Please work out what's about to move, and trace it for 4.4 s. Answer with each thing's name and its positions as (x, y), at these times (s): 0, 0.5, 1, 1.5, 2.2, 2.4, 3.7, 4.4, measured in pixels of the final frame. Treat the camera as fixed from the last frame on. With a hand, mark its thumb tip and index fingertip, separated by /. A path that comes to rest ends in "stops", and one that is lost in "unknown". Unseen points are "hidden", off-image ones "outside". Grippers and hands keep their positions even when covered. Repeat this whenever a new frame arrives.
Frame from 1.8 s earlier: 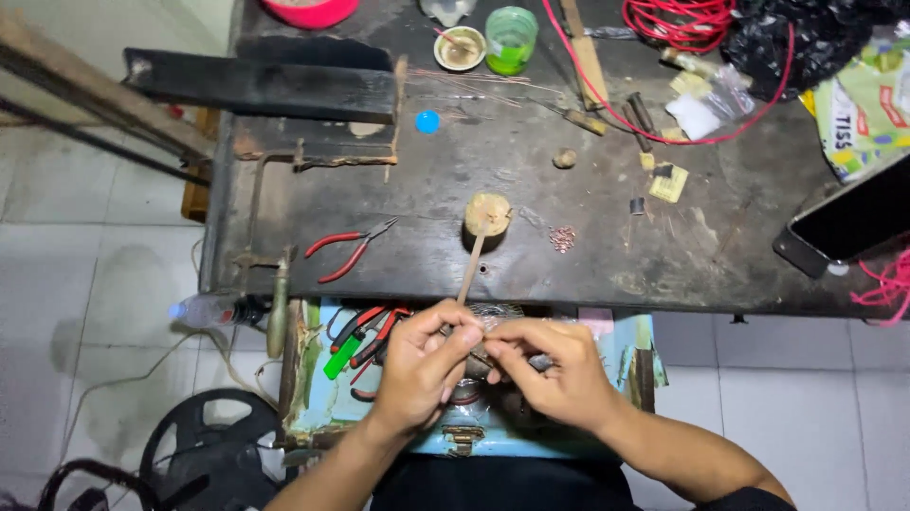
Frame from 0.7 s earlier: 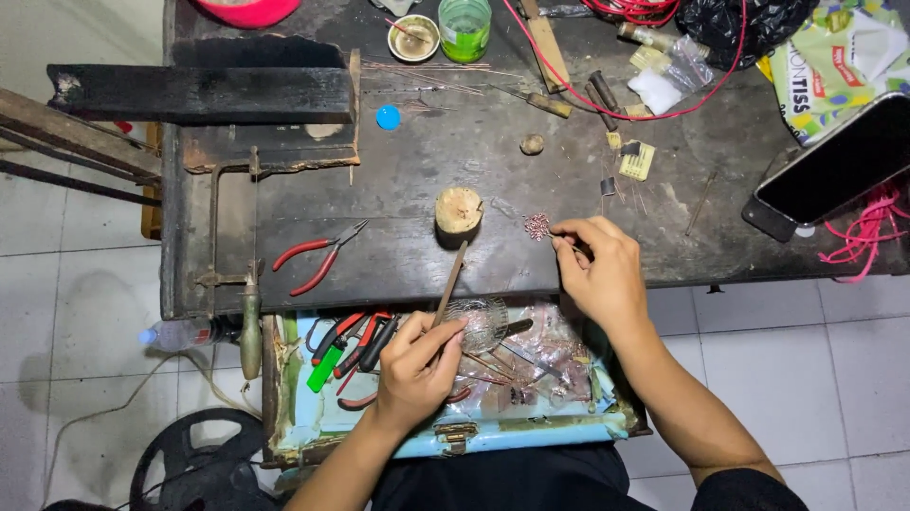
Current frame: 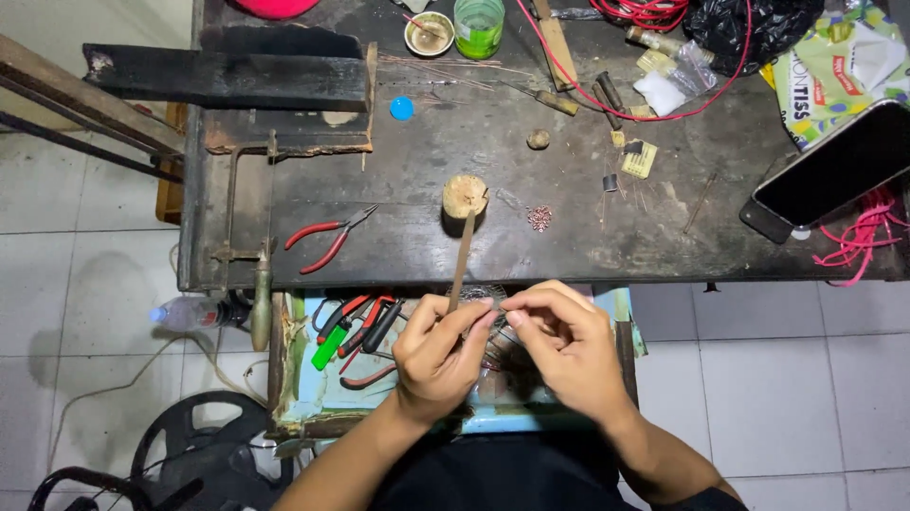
flat metal hand file: (462, 264) (449, 269) (456, 255) (440, 244) (446, 248) (447, 248) (449, 247) (453, 223)
thin metal wire pin: (502, 314) (488, 315) (488, 317) (474, 310) (485, 218) (482, 217) stops
left hand: (489, 313)/(485, 300) (469, 315)/(473, 304) (474, 319)/(482, 308) (458, 309)/(469, 300) (430, 287)/(441, 260) (432, 291)/(439, 262) (436, 292)/(441, 261) (440, 273)/(444, 243)
right hand: (511, 313)/(503, 311) (499, 329)/(484, 306) (493, 322)/(495, 321) (478, 313)/(483, 314) (474, 216)/(471, 215) stops

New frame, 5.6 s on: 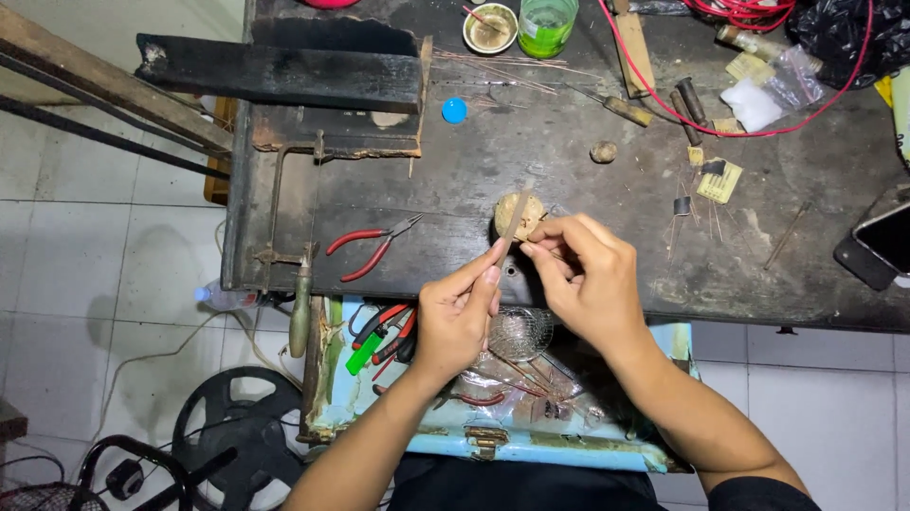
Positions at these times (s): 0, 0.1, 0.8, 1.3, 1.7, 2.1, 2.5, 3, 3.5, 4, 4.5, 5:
flat metal hand file: (509, 234) (503, 236) (496, 271) (508, 242) (498, 248) (508, 239) (497, 249) (511, 231) (479, 258) (504, 239) (523, 225) (527, 210)
left hand: (494, 275)/(503, 245) (485, 280)/(494, 249) (473, 315)/(486, 286) (488, 284)/(500, 259) (477, 296)/(489, 267) (489, 281)/(500, 255) (474, 294)/(486, 266) (491, 274)/(504, 249) (460, 306)/(468, 283) (481, 288)/(496, 267) (497, 278)/(510, 255) (506, 259)/(521, 234)
right hand: (530, 245)/(530, 242) (530, 245)/(531, 245) (533, 246)/(534, 247) (534, 246)/(535, 245) (536, 243)/(537, 244) (537, 244)/(536, 244) (537, 243)/(540, 244) (535, 243)/(540, 243) (539, 244)/(541, 250) (534, 242)/(537, 251) (540, 241)/(539, 257) (543, 236)/(538, 260)

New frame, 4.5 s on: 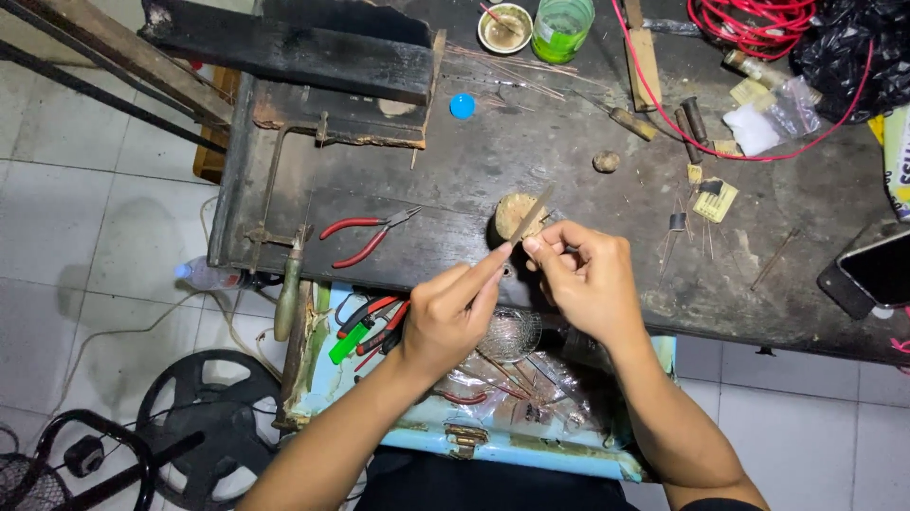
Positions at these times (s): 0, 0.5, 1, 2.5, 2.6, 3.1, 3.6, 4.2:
flat metal hand file: (523, 226) (529, 211) (535, 204) (499, 245) (509, 262) (492, 270) (527, 305) (505, 289)
left hand: (493, 277)/(508, 254) (504, 258)/(521, 234) (510, 250)/(525, 230) (499, 302)/(504, 286) (506, 319)/(512, 312) (488, 327)/(494, 324) (501, 346)/(521, 332) (490, 334)/(506, 323)
right hand: (537, 243)/(535, 259) (541, 239)/(534, 262) (539, 234)/(531, 261) (516, 297)/(522, 322) (516, 319)/(523, 345) (564, 338)/(560, 342) (626, 260)/(619, 247) (619, 254)/(610, 250)

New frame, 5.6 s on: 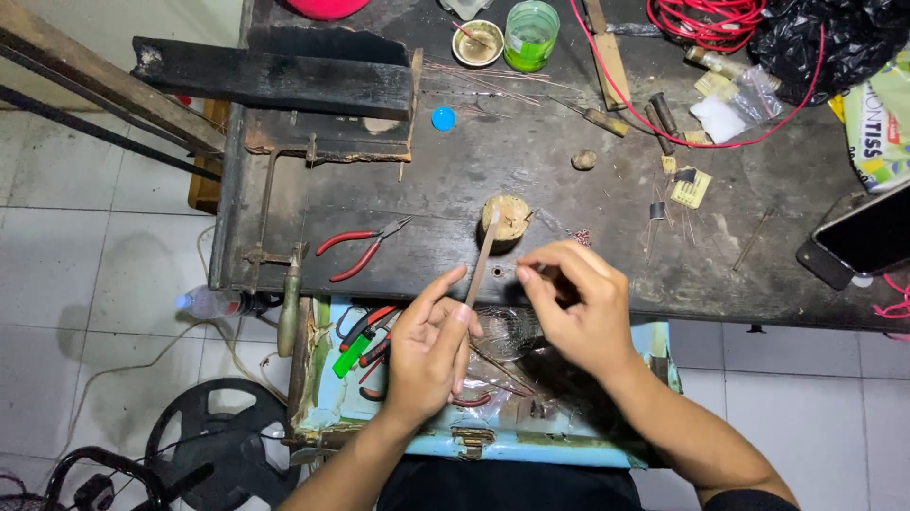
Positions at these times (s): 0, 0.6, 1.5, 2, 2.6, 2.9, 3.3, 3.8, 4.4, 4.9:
flat metal hand file: (481, 264) (481, 278) (483, 273) (481, 276) (490, 258) (494, 242) (496, 238) (499, 219) (488, 258) (493, 246)
left hand: (462, 310)/(466, 271) (458, 311)/(473, 286) (464, 314)/(474, 287) (462, 313)/(474, 285) (471, 304)/(481, 275) (477, 285)/(488, 257) (481, 276)/(492, 247) (483, 260)/(494, 231) (465, 300)/(478, 273) (471, 282)/(484, 257)
right hand: (525, 267)/(521, 265) (515, 243)/(507, 242) (509, 239)/(509, 235) (510, 241)/(509, 240) (509, 239)/(508, 239) (509, 241)/(508, 240) (510, 240)/(509, 239) (517, 244)/(517, 239) (518, 243)/(520, 244) (523, 245)/(522, 244)

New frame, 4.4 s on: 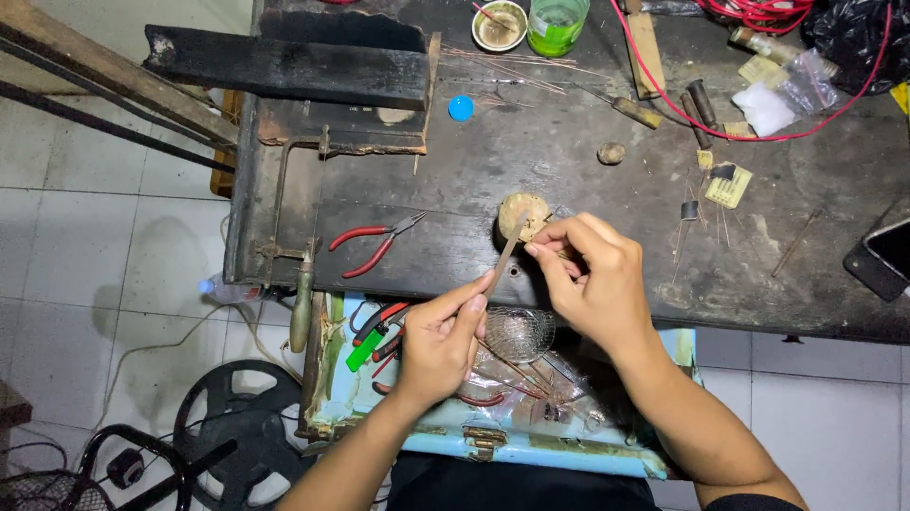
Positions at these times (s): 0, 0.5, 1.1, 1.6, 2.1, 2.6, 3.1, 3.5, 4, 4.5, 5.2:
flat metal hand file: (503, 260) (509, 248) (504, 257) (492, 263) (513, 241) (507, 228) (493, 271) (502, 264) (500, 245) (521, 239) (525, 230)
left hand: (478, 303)/(493, 275) (485, 285)/(500, 259) (480, 296)/(492, 273) (468, 314)/(478, 294) (489, 288)/(503, 267) (486, 269)/(499, 245) (466, 308)/(484, 283) (480, 303)/(492, 276) (477, 291)/(487, 266) (497, 291)/(510, 271) (498, 282)/(514, 260)

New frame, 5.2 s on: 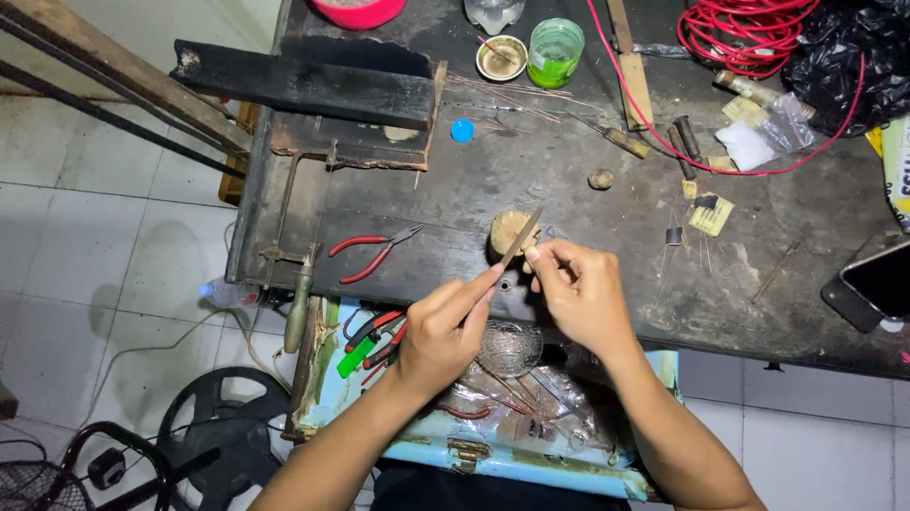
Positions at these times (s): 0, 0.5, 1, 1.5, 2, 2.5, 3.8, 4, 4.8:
flat metal hand file: (515, 246) (488, 265) (502, 292) (530, 315) (531, 317) (522, 313) (503, 245) (501, 243) (489, 245)
thin metal wire pin: hidden hidden hidden (625, 280) (618, 275) (619, 278) (520, 312) (515, 313) (509, 313)
left hand: (487, 294)/(502, 274) (492, 318)/(495, 295) (492, 350)/(501, 343) (506, 358)/(524, 346) (505, 359)/(527, 348) (497, 355)/(519, 344) (507, 315)/(515, 309) (502, 314)/(510, 310) (496, 314)/(504, 308)
right hand: (534, 251)/(528, 271) (513, 308)/(516, 333) (569, 360)/(564, 361) (621, 279)/(614, 266) (616, 278)/(605, 261) (617, 281)/(605, 270) (521, 316)/(526, 316) (519, 317)/(522, 319) (509, 319)/(517, 323)

